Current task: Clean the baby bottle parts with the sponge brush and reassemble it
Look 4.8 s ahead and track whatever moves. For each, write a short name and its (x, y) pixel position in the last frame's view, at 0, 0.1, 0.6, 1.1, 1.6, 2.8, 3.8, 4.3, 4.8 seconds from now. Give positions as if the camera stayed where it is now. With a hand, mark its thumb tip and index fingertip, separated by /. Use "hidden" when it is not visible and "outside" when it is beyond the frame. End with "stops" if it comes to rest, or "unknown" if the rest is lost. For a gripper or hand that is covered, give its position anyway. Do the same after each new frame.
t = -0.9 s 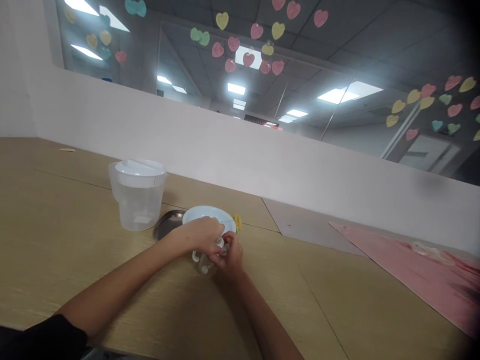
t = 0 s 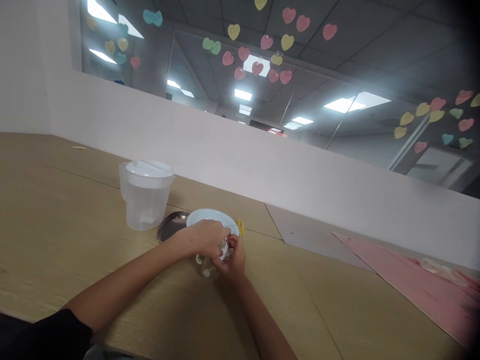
white bottle collar ring: (223, 249) (224, 248) (226, 245) (225, 246) (223, 249) (226, 242) (223, 220) (217, 216) (216, 217)
clear silicone nipple: hidden hidden hidden hidden (224, 240) hidden (224, 214) (220, 211) (219, 211)
left hand: (221, 251)/(223, 240) (224, 250)/(220, 241) (230, 252)/(220, 242) (228, 254)/(222, 239) (220, 255)/(227, 242) (231, 246)/(222, 236) (230, 228)/(224, 216) (221, 221)/(220, 210) (220, 222)/(220, 211)
right hand: (213, 252)/(226, 238) (214, 252)/(226, 239) (215, 251)/(227, 238) (213, 252)/(225, 239) (213, 253)/(226, 238) (213, 252)/(225, 237) (215, 249)/(221, 234) (226, 237)/(227, 230) (259, 223)/(258, 221)

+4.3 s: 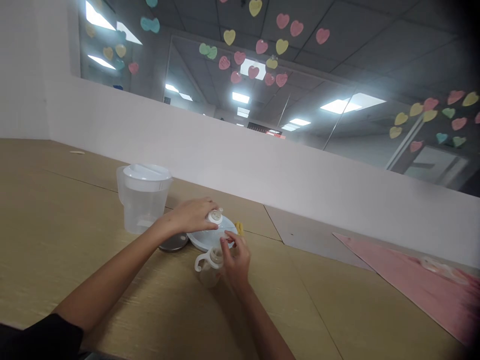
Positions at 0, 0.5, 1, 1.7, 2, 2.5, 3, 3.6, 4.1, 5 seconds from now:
white bottle collar ring: (215, 218) (214, 219) (214, 220) (226, 225) (233, 233) (235, 231) (235, 230) (237, 231) (232, 236) (222, 240)
clear silicone nipple: (217, 213) (217, 213) (215, 214) (223, 220) (225, 231) (227, 232) (229, 229) (228, 226) (218, 230) (205, 235)
clear bottle straw with white weight: hidden (247, 226) (234, 232) hidden hidden hidden hidden hidden hidden hidden
left hand: (219, 223)/(218, 212) (218, 224)/(217, 214) (218, 226)/(215, 218) (232, 232)/(226, 222) (235, 241)/(231, 233) (235, 239)/(231, 232) (237, 237)/(230, 228) (235, 228)/(240, 221) (209, 233)/(208, 232) (168, 179)/(136, 146)
right hand: (224, 239)/(225, 232) (256, 224)/(256, 222) (237, 232)/(238, 226) (236, 234)/(229, 224) (235, 234)/(232, 222) (235, 233)/(236, 223) (237, 231)/(237, 224) (238, 232)/(240, 222) (229, 235)/(230, 234) (227, 240)/(223, 245)

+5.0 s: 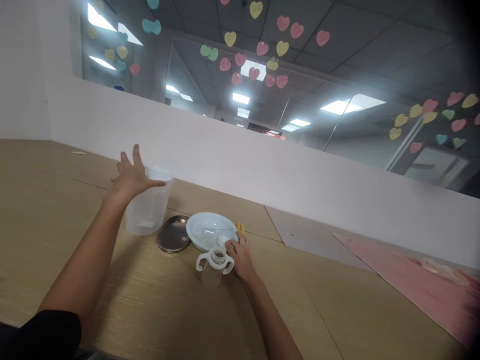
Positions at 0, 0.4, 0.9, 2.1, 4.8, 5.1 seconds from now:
translucent lidded pitcher: (149, 201) (153, 199) (171, 192) (199, 200) (149, 197) (149, 197)
yellow sponge brush with green handle: (241, 230) (241, 230) (241, 230) (241, 230) hidden (261, 230)
left hand: (170, 180)/(138, 147) (177, 189)/(161, 149) (196, 201)/(210, 175) (217, 223)/(248, 203) (213, 243)/(212, 242) (209, 234)/(217, 225)

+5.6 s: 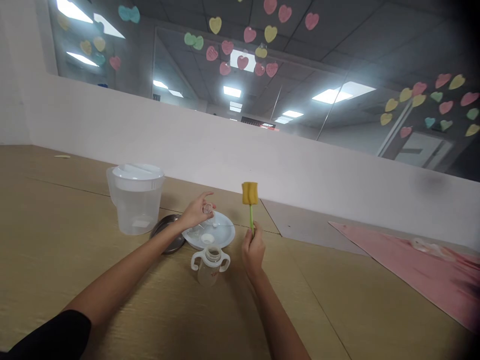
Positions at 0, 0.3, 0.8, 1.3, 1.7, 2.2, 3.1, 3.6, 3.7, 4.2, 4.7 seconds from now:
yellow sponge brush with green handle: (250, 195) (216, 207) (217, 213) (217, 213) (204, 220) (208, 217) (221, 207) (212, 216) (212, 218) (204, 222) (220, 210)
clear bottle straw with white weight: (205, 212) (207, 209) (209, 204) (210, 201) (197, 192) hidden hidden hidden hidden hidden hidden
clear dome bottle cap: hidden hidden hidden hidden hidden hidden (206, 218) (210, 198) (211, 201) (186, 216) (172, 222)
left hand: (212, 214)/(214, 194) (216, 212)/(215, 194) (217, 204)/(209, 184) (216, 199)/(212, 187) (206, 193)/(198, 177) unknown
right hand: (250, 231)/(251, 222) (233, 238)/(229, 227) (233, 238)/(229, 229) (235, 237)/(230, 229) (229, 242)/(224, 234) (231, 240)/(228, 232) (239, 235)/(237, 230) (235, 240)/(232, 233) (234, 242)/(231, 234) (232, 241)/(231, 237) (239, 236)/(238, 233)

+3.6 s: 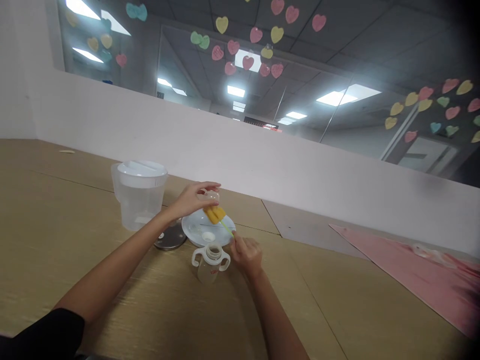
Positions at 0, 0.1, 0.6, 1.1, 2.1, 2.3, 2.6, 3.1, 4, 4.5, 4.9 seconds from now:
yellow sponge brush with green handle: (215, 214) (215, 216) (208, 219) (223, 207) (219, 208) (218, 209) (210, 214) (217, 213) (222, 210) (221, 210) (214, 212)
white bottle collar ring: (209, 237) (209, 237) (209, 237) (209, 237) (209, 237) (209, 237) (209, 237) (209, 237) (209, 233) (209, 231) (202, 219)
clear dome bottle cap: (212, 196) (213, 199) (188, 214) (174, 219) hidden hidden hidden hidden (173, 220) stops
left hand: (219, 200)/(221, 186) (220, 200)/(223, 194) (197, 213)/(194, 200) (177, 222)/(177, 213) (203, 228)/(194, 238) (203, 228)/(197, 234) (190, 226)/(195, 228) (177, 220)/(181, 219) (207, 230)/(206, 233) (206, 229)/(207, 231) (199, 224)/(202, 223)

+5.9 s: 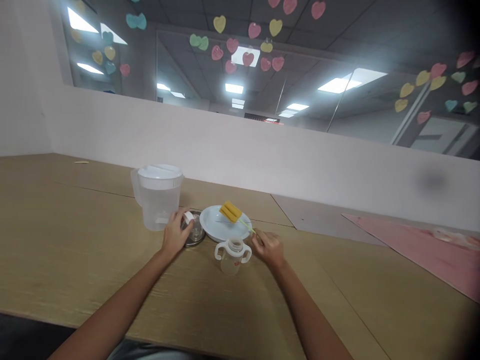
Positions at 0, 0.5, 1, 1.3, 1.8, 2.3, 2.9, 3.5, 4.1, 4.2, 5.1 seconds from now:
white bottle collar ring: (188, 217) (189, 222) (190, 228) (191, 227) (189, 229) (189, 229) (190, 219) (198, 233) (196, 234) (194, 234) (192, 235)
left hand: (192, 219)/(190, 209) (192, 223)/(188, 220) (190, 230)/(190, 221) (189, 229)/(191, 219) (187, 231)/(188, 219) (184, 226)/(190, 222) (189, 223)/(189, 220) (198, 233)/(197, 228) (195, 229)/(195, 229) (194, 229)/(194, 228) (240, 269)/(237, 247)

